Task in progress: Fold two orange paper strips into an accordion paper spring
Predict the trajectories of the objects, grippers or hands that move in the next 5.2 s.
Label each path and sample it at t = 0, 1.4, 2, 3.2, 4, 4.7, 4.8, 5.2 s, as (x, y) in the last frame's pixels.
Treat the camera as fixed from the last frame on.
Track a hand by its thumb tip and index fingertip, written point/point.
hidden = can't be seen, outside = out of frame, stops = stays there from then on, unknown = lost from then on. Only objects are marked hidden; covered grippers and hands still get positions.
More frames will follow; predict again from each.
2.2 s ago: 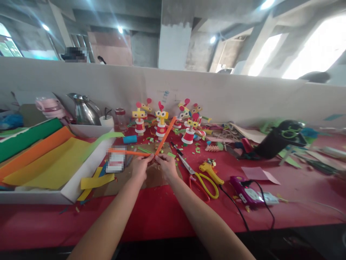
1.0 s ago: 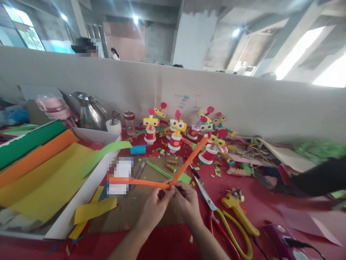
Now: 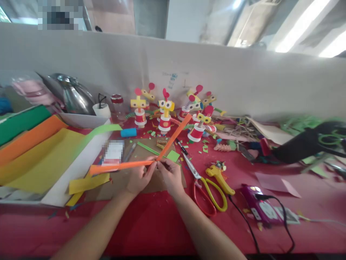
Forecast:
joined orange paper strips: (157, 161) (151, 156) (154, 156) stops
left hand: (156, 165)/(158, 157) (150, 158)/(149, 155) (152, 160)/(151, 157) (154, 163)/(150, 158) (153, 160)/(152, 157) stops
right hand: (158, 162)/(155, 161) (151, 161)/(151, 155) (156, 160)/(153, 159) (154, 161)/(153, 159) (155, 159)/(153, 159) (156, 159)/(154, 161) stops

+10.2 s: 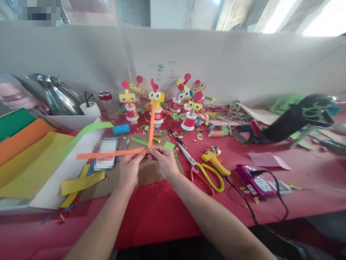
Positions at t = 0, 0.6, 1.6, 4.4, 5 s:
joined orange paper strips: (149, 149) (149, 150) (146, 149) (141, 147) (145, 151)
left hand: (148, 151)/(146, 148) (148, 152)/(145, 149) (147, 151)/(143, 147) (143, 150)/(139, 150) (145, 150)/(143, 153)
right hand: (150, 149)/(149, 149) (150, 149)/(150, 149) (148, 153)/(146, 152) (151, 146)/(149, 141) (147, 150)/(147, 153)

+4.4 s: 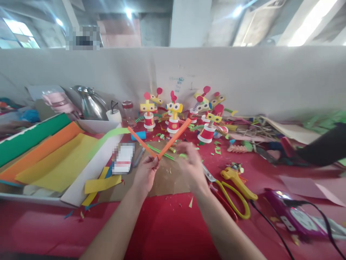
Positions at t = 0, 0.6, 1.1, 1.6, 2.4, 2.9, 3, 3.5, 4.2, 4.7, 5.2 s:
joined orange paper strips: (159, 156) (162, 160) (166, 160) (166, 161) (165, 160) (167, 161) (167, 161) (167, 163) (167, 160) (165, 160) (168, 159)
left hand: (160, 159)/(157, 158) (163, 159)/(160, 162) (166, 161)/(165, 160) (166, 162)/(163, 161) (165, 160)/(162, 161) (163, 162)/(161, 159) (163, 163)/(161, 159) (165, 164)/(162, 160) (167, 162)/(165, 157) (167, 159)/(163, 161) (168, 160)/(166, 159)
right hand: (169, 156)/(167, 151) (165, 160)/(165, 163) (167, 160)/(167, 162) (168, 160)/(167, 162) (167, 160)/(165, 161) (168, 161)/(166, 160) (168, 161)/(166, 160) (166, 165)/(163, 162) (168, 159)/(166, 157) (169, 156)/(167, 158) (168, 160)/(167, 162)

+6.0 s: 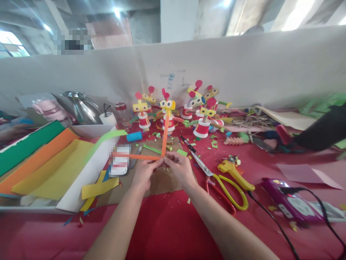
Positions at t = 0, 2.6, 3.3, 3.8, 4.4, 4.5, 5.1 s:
left hand: (166, 160)/(164, 159) (158, 155)/(157, 156) (164, 158)/(163, 156) (165, 159)/(164, 157) (163, 157)/(162, 157) (164, 158)/(163, 156) (166, 161)/(167, 156)
right hand: (163, 157)/(163, 156) (169, 149)/(168, 144) (164, 156)/(162, 157) (165, 156)/(165, 157) (163, 157)/(162, 158) (163, 157)/(163, 159) (165, 159)/(165, 161)

